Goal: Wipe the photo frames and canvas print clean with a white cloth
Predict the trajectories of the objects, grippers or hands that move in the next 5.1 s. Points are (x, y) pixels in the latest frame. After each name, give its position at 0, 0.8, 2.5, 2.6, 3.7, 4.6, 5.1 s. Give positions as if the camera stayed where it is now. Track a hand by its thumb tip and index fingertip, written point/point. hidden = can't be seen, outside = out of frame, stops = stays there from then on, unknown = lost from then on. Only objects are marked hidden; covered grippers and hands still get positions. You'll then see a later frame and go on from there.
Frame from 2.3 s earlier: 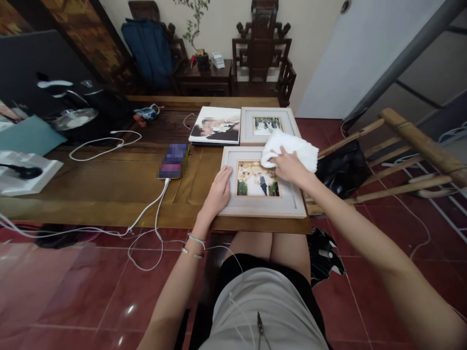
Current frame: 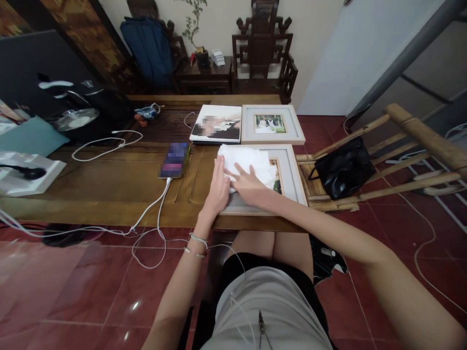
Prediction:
white cloth: (247, 167) (308, 172) (279, 215) (279, 215) (279, 215) (278, 208) (281, 210)
white frame with golden-toned wedding photo: (260, 179) (260, 179) (273, 116) stops
white canvas print of bride and groom: (217, 123) (217, 123) (217, 123) (217, 123) (217, 123) (215, 118) (187, 130)
right hand: (241, 183)/(227, 182) (307, 192)/(290, 183) (302, 122)/(306, 124) (301, 124)/(305, 126) (304, 138)/(304, 124) (299, 211)/(305, 211) (308, 221)/(313, 223)

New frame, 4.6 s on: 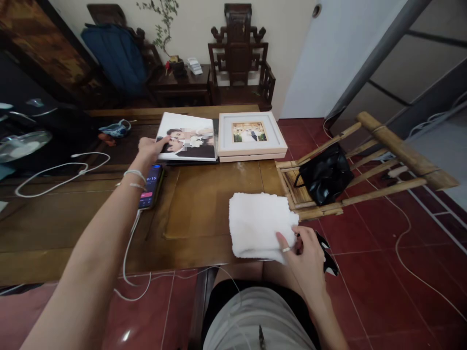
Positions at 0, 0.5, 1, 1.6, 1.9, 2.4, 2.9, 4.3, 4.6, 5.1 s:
white cloth: (263, 226) (265, 228) (270, 221) (359, 236) (341, 207) (285, 207) (310, 174) (268, 208) (271, 202) (261, 172)
white canvas print of bride and groom: (187, 136) (148, 161) (173, 232) (223, 244) (232, 234) (235, 220) (222, 238) stops
left hand: (166, 140)/(160, 144) (113, 177)/(112, 185) (146, 236)/(143, 238) (205, 214)/(201, 213) (218, 203)/(215, 198) (228, 190)/(226, 181) (224, 212)/(209, 194) (215, 210)/(212, 194) stops
right hand: (282, 234)/(288, 232) (291, 245)/(296, 246) (254, 242)/(255, 243) (388, 212)/(387, 232) (333, 208)/(358, 212) (282, 231)/(275, 238) (308, 205)/(302, 209) (273, 239)/(258, 245) (283, 230)/(271, 235) (264, 190)/(245, 182)

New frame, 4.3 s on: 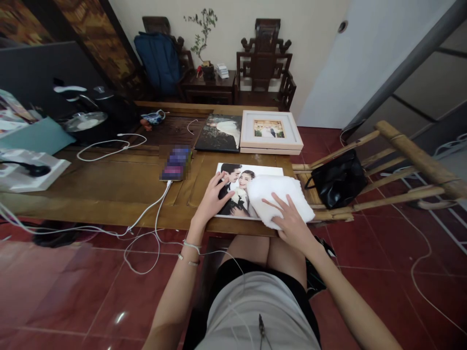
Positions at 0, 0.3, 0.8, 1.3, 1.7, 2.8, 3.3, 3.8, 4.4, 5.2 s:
white cloth: (279, 199) (283, 194) (276, 167) (280, 222) (276, 165) (275, 165) (277, 216) (270, 164) (262, 197) (260, 211)
left hand: (233, 192)/(232, 178) (233, 192)/(232, 177) (232, 192)/(232, 180) (233, 192)/(233, 180) (234, 190)/(234, 179) (224, 185)/(228, 173) stops
right hand: (284, 222)/(269, 226) (294, 216)/(283, 218) (278, 180)/(262, 172) (282, 246)/(266, 248) (279, 176)/(263, 169) (277, 178)/(260, 169) (283, 241)/(262, 241) (271, 177)/(254, 169) (267, 218)/(245, 215) (260, 233)/(242, 233)

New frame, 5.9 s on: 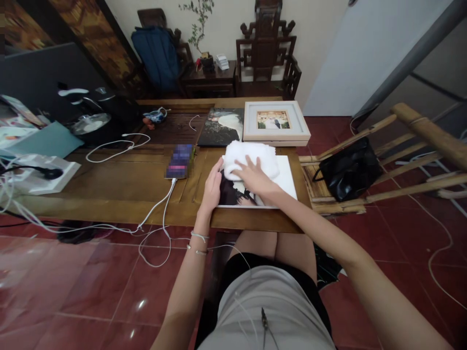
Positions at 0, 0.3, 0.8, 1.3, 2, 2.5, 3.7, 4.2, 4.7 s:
white cloth: (251, 161) (254, 202) (275, 166) (256, 156) (290, 199) (284, 157) (282, 178) (274, 179) (272, 170)
left hand: (220, 172)/(223, 159) (220, 175)/(227, 162) (232, 179)/(236, 167) stops
right hand: (247, 177)/(231, 174) (256, 224)/(246, 229) (277, 182)/(259, 177) (258, 168)/(243, 164) (304, 223)/(280, 221) (288, 171)/(271, 165) (287, 198)/(266, 195) (280, 199)/(259, 193) (276, 189)/(257, 185)

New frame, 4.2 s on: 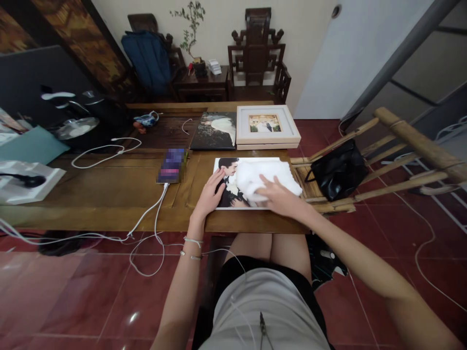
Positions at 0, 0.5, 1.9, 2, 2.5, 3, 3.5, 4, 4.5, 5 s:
white cloth: (267, 181) (265, 172) (255, 219) (256, 205) (245, 163) (267, 205) (250, 162) (256, 156) (278, 201) (273, 157)
left hand: (226, 183)/(229, 171) (224, 181)/(229, 171) (223, 181)/(229, 171) (223, 181)/(229, 171) (214, 178)/(215, 163) (222, 181)/(223, 168) (224, 183)/(226, 173) (224, 182)/(229, 176) (223, 183)/(227, 174) (223, 183)/(226, 173)
right hand: (273, 200)/(252, 196) (269, 191)/(250, 187) (256, 241)/(244, 246) (258, 228)/(239, 228) (241, 182)/(225, 174) (279, 230)/(259, 234) (252, 178)/(235, 173) (260, 168)/(246, 166) (293, 227)/(271, 230) (281, 170)/(266, 168)

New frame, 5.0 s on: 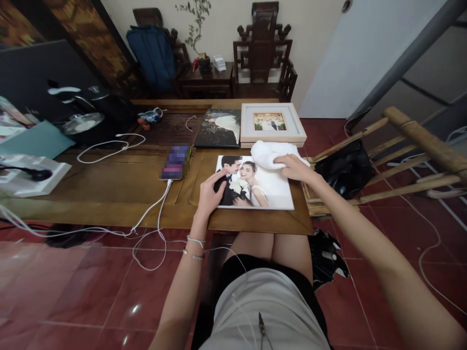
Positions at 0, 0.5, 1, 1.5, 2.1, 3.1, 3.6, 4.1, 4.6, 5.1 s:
white cloth: (277, 157) (284, 203) (272, 161) (282, 193) (271, 163) (272, 167) (279, 179) (271, 183) (274, 168) (268, 197)
right hand: (285, 169)/(269, 167) (301, 231)/(280, 233) (281, 173)/(263, 172) (292, 219)/(273, 221) (283, 176)/(264, 175) (286, 181)/(267, 180) (287, 201)/(269, 199) (283, 202)/(262, 202) (280, 187)/(262, 183) (282, 222)/(258, 220)

